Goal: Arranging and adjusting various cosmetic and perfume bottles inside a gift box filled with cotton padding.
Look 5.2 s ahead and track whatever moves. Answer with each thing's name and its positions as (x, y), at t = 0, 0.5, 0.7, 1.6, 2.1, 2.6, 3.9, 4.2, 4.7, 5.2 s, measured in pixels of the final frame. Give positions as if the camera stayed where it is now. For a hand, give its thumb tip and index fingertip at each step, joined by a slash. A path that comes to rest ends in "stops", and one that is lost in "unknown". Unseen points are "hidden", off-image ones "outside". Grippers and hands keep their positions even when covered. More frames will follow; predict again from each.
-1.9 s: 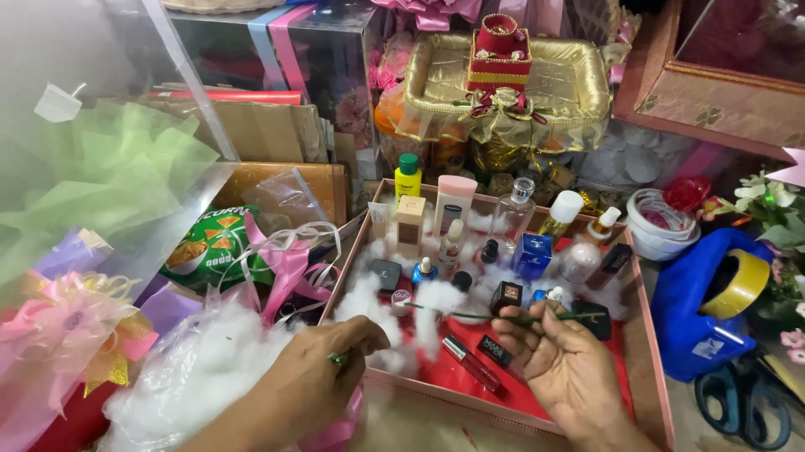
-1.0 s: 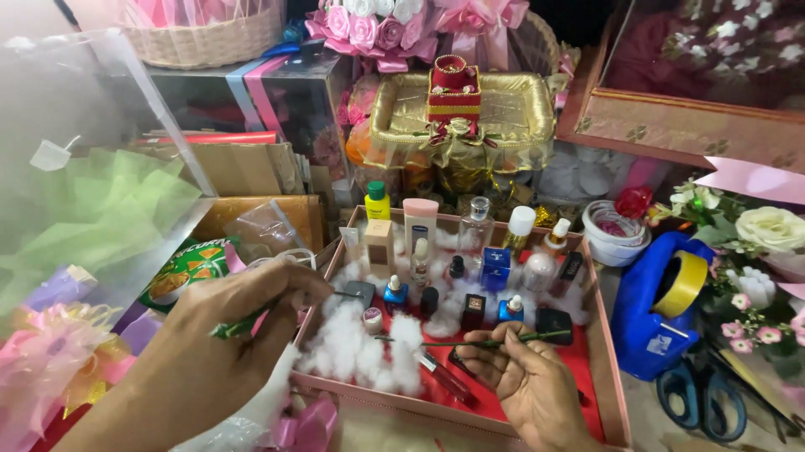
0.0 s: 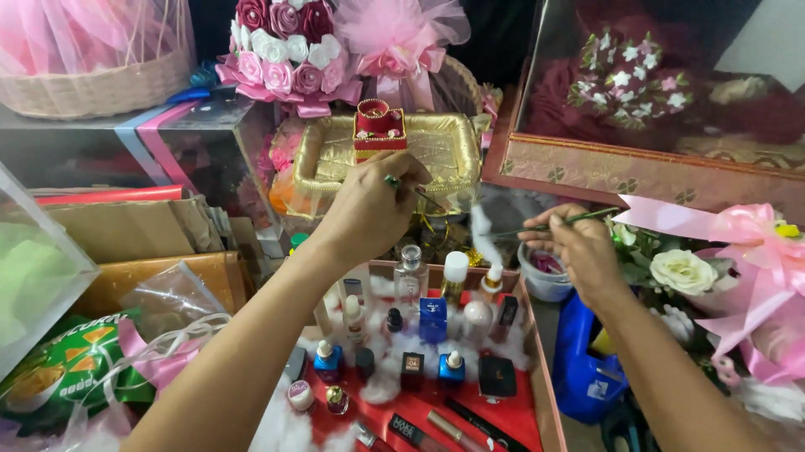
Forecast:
green floral wire stick: (553, 225) (470, 230) (468, 231) (467, 227) (471, 229) (461, 235) (472, 235) (473, 233) (474, 238) (508, 225)
green floral wire stick: (421, 195) (432, 215) (437, 215) (441, 229) (433, 224) (425, 207) (433, 228) (428, 225) (426, 213) (433, 230)
left hand: (409, 186)/(423, 177) (433, 214)/(440, 213) (436, 217)/(438, 213) (439, 233)/(437, 229) (431, 222)/(424, 220) (429, 205)/(427, 207) (430, 232)/(431, 235) (425, 224)/(416, 220) (430, 224)/(430, 224) (430, 236)/(425, 229)
right hand: (559, 210)/(546, 213) (465, 227)/(455, 226) (458, 234)/(451, 235) (456, 227)/(452, 233) (465, 226)/(458, 230) (451, 240)/(445, 241) (465, 236)/(461, 234) (465, 235)/(460, 233) (464, 243)/(460, 241) (499, 219)/(490, 224)

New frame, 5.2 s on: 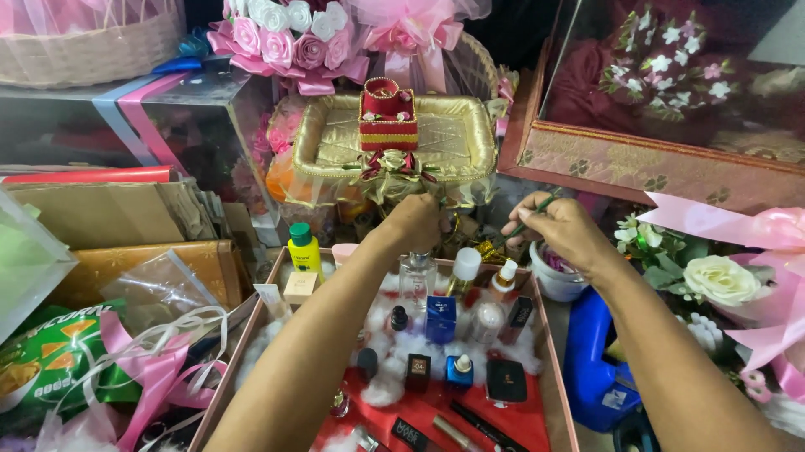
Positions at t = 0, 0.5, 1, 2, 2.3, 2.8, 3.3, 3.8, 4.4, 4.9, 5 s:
green floral wire stick: (525, 222) (499, 235) (541, 217) (458, 226) (454, 220) (559, 257) outside outside outside outside outside
green floral wire stick: (441, 223) (445, 216) (434, 214) (429, 206) (422, 194) (389, 219) (320, 443) (322, 451) outside outside (298, 451)
white cotton tuft: hidden hidden hidden outside outside outside outside outside outside (374, 368) (401, 354)
left hand: (438, 229)/(433, 222) (442, 215)/(432, 213) (429, 220)/(430, 218) (423, 207)/(417, 198) (415, 183)/(426, 186) (358, 223)/(382, 239) (280, 446)/(335, 430) outside outside outside outside
right hand: (515, 215)/(505, 220) (489, 239)/(483, 240) (540, 207)/(526, 206) (447, 231)/(447, 232) (452, 228)/(450, 229) (556, 233)/(521, 254) (438, 451)/outside (352, 449)/outside outside outside outside

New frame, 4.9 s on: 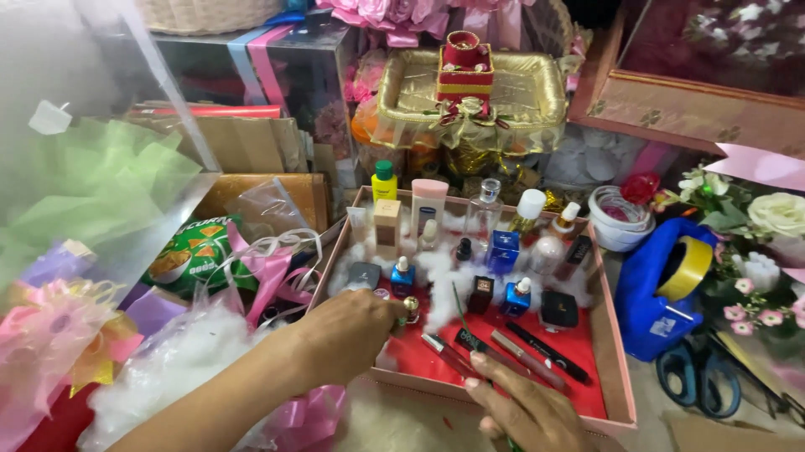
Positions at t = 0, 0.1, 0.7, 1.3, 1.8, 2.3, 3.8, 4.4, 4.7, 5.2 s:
green floral wire stick: (481, 364) (512, 355) (689, 276) (619, 228) (622, 221) (622, 229) (630, 221) (629, 217) (626, 227) (598, 232)
green floral wire stick: (395, 326) (395, 324) (427, 292) (470, 274) (460, 258) (556, 169) (563, 202) (558, 202) (561, 200) (560, 194)
white cotton tuft: (447, 281) (471, 271) (613, 230) hidden hidden hidden hidden hidden hidden hidden
white cotton tuft: (378, 344) (378, 344) (391, 328) (431, 356) stops
left hand: (359, 326)/(391, 339) (357, 321)/(388, 333) (430, 271)/(439, 284) (464, 266)/(481, 283) (456, 261)/(471, 272) (572, 150)/(572, 151) (565, 194)/(558, 187) (561, 195)/(553, 190) (561, 194)/(552, 189) (562, 187)/(552, 185)
right hand: (489, 416)/(473, 384) (518, 418)/(500, 378) (699, 292)/(673, 278) (622, 221)/(604, 217) (630, 210)/(614, 213) (630, 218)/(614, 221) (638, 203)/(620, 218) (635, 201)/(617, 215) (629, 214)/(622, 230) (603, 223)/(595, 231)

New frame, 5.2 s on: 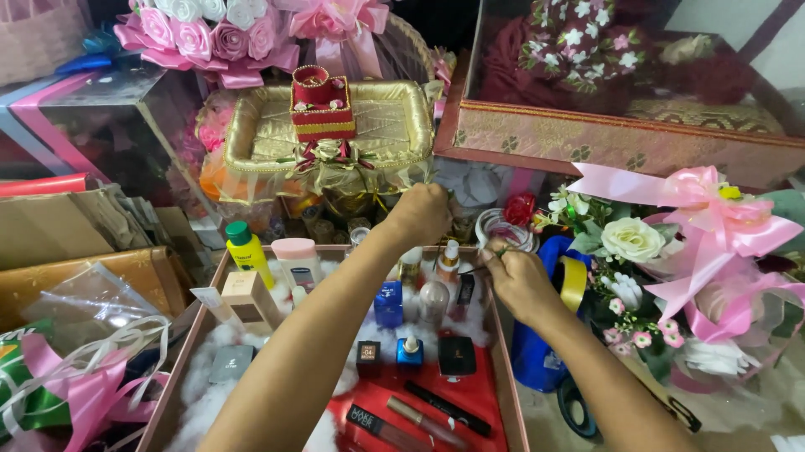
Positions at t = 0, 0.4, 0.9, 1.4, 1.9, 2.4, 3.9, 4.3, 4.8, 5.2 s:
green floral wire stick: (484, 264) (497, 260) (486, 260) (494, 272) (530, 320) (461, 442) outside (537, 442) (524, 424) (514, 405)
green floral wire stick: (449, 222) (451, 225) (443, 203) (421, 199) (398, 188) (287, 444) (447, 409) (471, 358) (468, 361) (471, 370)
white cotton tuft: (323, 436) (323, 436) (323, 436) (323, 436) (323, 436) (323, 436) (464, 399) (492, 365) (489, 371) (490, 375)
left hand: (449, 215)/(441, 214) (451, 220)/(445, 218) (445, 193)/(450, 197) (422, 187)/(432, 185) (384, 177)/(424, 187) (244, 416)/(319, 401) (399, 414)/(466, 387) (441, 366)/(458, 375) (451, 366)/(481, 349) (457, 367)/(485, 359)
right hand: (486, 254)/(482, 262) (495, 249)/(488, 258) (486, 250)/(478, 260) (494, 260)/(494, 270) (539, 298)/(523, 316) (466, 426)/(444, 444) outside outside/(527, 441) (536, 435)/(521, 419) (534, 430)/(504, 405)

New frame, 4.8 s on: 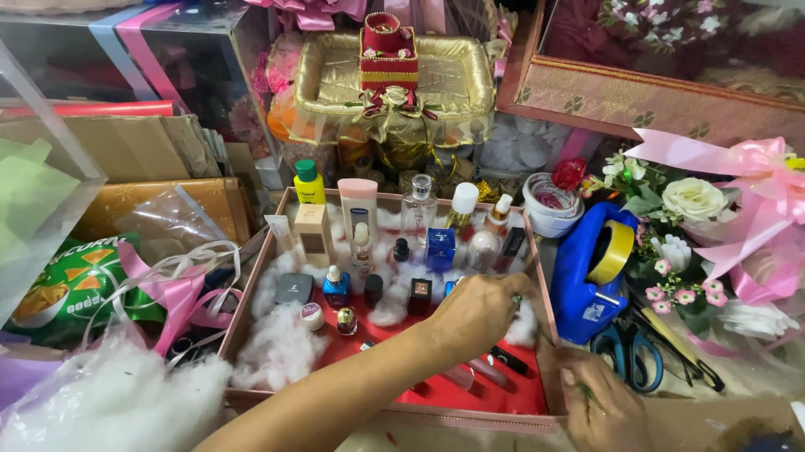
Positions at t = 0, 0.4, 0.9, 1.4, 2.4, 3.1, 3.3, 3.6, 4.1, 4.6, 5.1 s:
green floral wire stick: (563, 364) (556, 347) (561, 339) (585, 326) (573, 317) (562, 335) (566, 331) (569, 337) (582, 347) (575, 346) (606, 298)
green floral wire stick: (517, 304) (520, 312) (515, 314) (543, 306) (515, 326) (513, 323) (513, 322) (513, 322) (514, 324) (516, 335) (490, 311)
left hand: (500, 308)/(530, 294) (506, 308)/(534, 303) (496, 317)/(524, 305) (508, 311)/(531, 311) (478, 359)/(510, 332) (474, 341)/(511, 327) (467, 340)/(515, 323) (476, 337)/(513, 322) (474, 340)/(513, 327) (500, 344)/(529, 340) (456, 317)/(496, 305)
right hand: (576, 374)/(560, 361) (573, 370)/(546, 347) (574, 345)/(555, 340) (585, 324)/(566, 320) (583, 318)/(566, 319) (575, 337)/(558, 334) (578, 335)/(558, 333) (582, 334)/(566, 330) (601, 346)/(580, 340) (583, 345)/(565, 338) (626, 303)/(605, 291)

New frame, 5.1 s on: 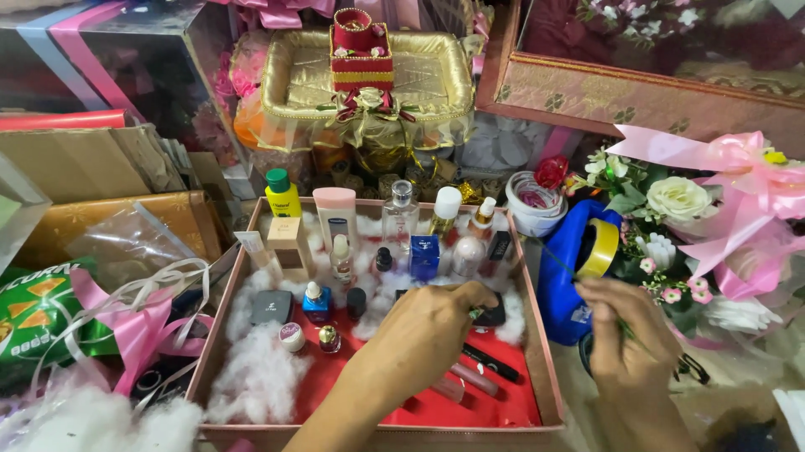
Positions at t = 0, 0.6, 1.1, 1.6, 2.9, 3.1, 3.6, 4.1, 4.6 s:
green floral wire stick: (591, 295) (524, 296) (538, 298) (543, 311) (535, 269) (516, 270) (598, 241) (510, 162) (468, 192)
green floral wire stick: (474, 314) (453, 300) (446, 297) (442, 295) (416, 281) (417, 280) (410, 278) (397, 269) (394, 265)
left hand: (439, 323)/(481, 307) (432, 306)/(473, 289) (423, 301)/(467, 287) (429, 295)/(459, 284) (412, 280)/(439, 269) (404, 281)/(435, 267) (402, 277)/(427, 262) (389, 267)/(414, 250) (379, 267)/(410, 245)
right hand: (611, 300)/(590, 288) (518, 291)/(509, 288) (539, 309)/(526, 297) (551, 317)/(532, 305) (541, 275)/(529, 263) (517, 279)/(508, 272) (602, 241)/(589, 223) (513, 147)/(499, 151) (458, 158)/(455, 168)

